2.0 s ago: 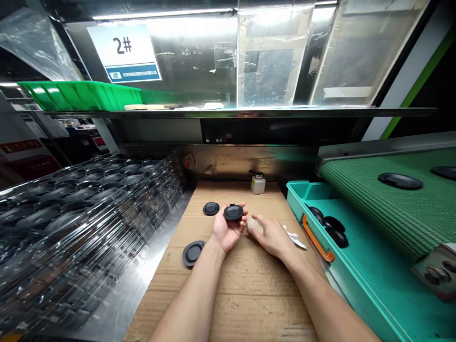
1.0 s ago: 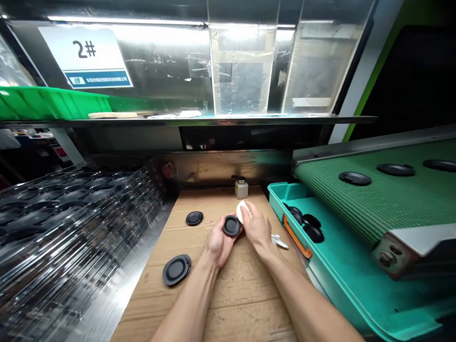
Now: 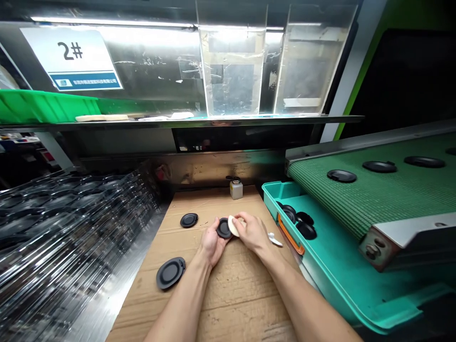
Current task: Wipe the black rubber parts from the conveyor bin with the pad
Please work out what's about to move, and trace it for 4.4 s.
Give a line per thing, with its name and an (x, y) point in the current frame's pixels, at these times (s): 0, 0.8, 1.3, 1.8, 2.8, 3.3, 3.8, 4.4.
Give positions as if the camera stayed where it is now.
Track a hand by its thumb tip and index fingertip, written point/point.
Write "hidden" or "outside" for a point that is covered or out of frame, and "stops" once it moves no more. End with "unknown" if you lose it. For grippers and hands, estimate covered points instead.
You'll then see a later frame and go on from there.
round white wiping pad: (234, 225) (238, 219) hidden hidden hidden hidden (233, 223) (230, 246)
round black rubber part: (224, 228) (219, 225) (232, 222) (234, 214) (219, 227) (218, 227) (215, 227) (221, 229)
left hand: (220, 218)/(227, 217) (211, 217)/(220, 212) (243, 229)/(225, 201) (234, 217)/(226, 203) (207, 219)/(220, 221) (206, 217)/(222, 220) (205, 215)/(221, 217) (216, 216)/(228, 222)
right hand: (233, 222)/(231, 222) (241, 214)/(240, 213) (232, 234)/(232, 235) (230, 235)/(229, 235) (227, 232)/(227, 229) (226, 231)/(228, 228) (233, 218)/(234, 217) (225, 238)/(227, 241)

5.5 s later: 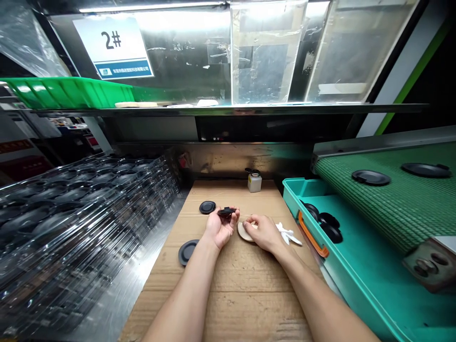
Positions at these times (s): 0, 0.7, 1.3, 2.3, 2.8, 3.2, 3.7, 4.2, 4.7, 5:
round black rubber part: (227, 213) (227, 211) (249, 214) (227, 217) (233, 224) (198, 240) (194, 252) (186, 250) (189, 250) (168, 236)
left hand: (223, 207)/(230, 207) (224, 201)/(233, 202) (262, 224)/(240, 192) (235, 212)/(230, 218) (238, 232)/(236, 217) (203, 249)/(209, 217) (196, 265)/(200, 230) (185, 264)/(198, 232) (191, 265)/(200, 234) (161, 221)/(182, 217)

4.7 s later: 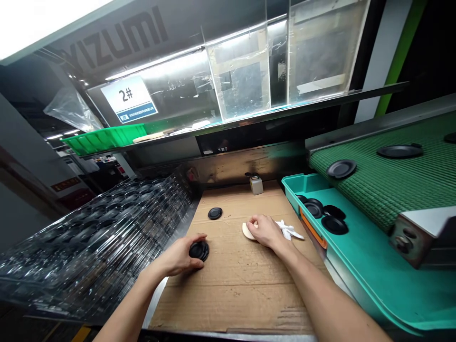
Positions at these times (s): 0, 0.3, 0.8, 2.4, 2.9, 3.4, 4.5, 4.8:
round white wiping pad: (249, 231) (249, 232) (250, 233) hidden (250, 226) hidden (240, 219) (241, 219)
round black rubber part: (199, 251) (178, 238) (182, 243) hidden hidden hidden hidden hidden
round black rubber part: (399, 150) (399, 150) (399, 150) (399, 150) (399, 150) (332, 144) (238, 210) (239, 212)
left hand: (201, 263)/(208, 237) (171, 226)/(189, 222) (173, 235)/(189, 228) (342, 223)/(339, 223) (345, 150)/(333, 154) (362, 156)/(330, 146) (237, 209)/(246, 207) (238, 210)/(247, 207)

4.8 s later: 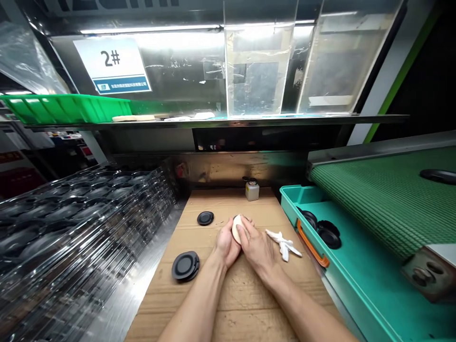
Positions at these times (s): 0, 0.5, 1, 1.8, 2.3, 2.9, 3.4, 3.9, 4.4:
round white wiping pad: (237, 228) (238, 227) (244, 217) (246, 220) (240, 222) (255, 221) (256, 217) (261, 218) (259, 220)
round black rubber part: (236, 219) (237, 222) (238, 225) (239, 226) (246, 222) (231, 224) (231, 227) (248, 226) (256, 231)
left hand: (235, 217)/(246, 215) (234, 218)/(244, 217) (235, 218)/(244, 218) (237, 218)/(243, 217) (238, 219)/(243, 219) (223, 215)/(235, 216) (218, 215)/(236, 221) (256, 226)/(245, 213) (263, 231)/(251, 217)
right hand: (245, 221)/(247, 212) (245, 221)/(247, 213) (248, 219)/(249, 211) (246, 223)/(246, 213) (246, 224)/(246, 217) (256, 219)/(257, 215) (254, 218)/(256, 215) (263, 216)/(263, 214) (258, 224)/(259, 217)

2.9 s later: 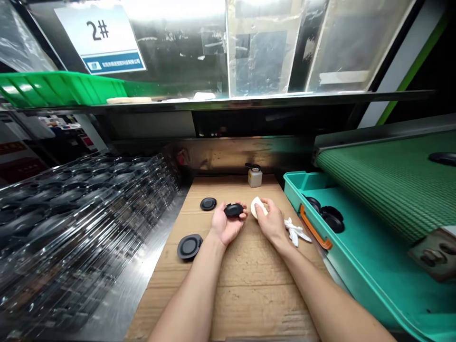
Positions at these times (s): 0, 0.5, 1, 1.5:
round black rubber part: (234, 210) (234, 213) (251, 212) (259, 216)
left hand: (226, 202)/(238, 202) (220, 202)/(238, 207) (258, 212)/(248, 199) (266, 215)/(254, 202)

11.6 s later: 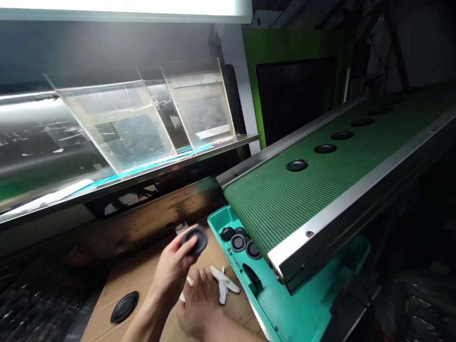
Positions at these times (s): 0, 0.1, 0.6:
round white wiping pad: hidden (185, 284) (211, 241)
round black rubber part: (195, 241) (165, 280) (147, 319)
left hand: (197, 239)/(198, 227) (168, 274)/(169, 262) (153, 311)/(158, 300)
right hand: (181, 305)/(183, 288) (183, 302)/(186, 288) (210, 248)/(212, 234)

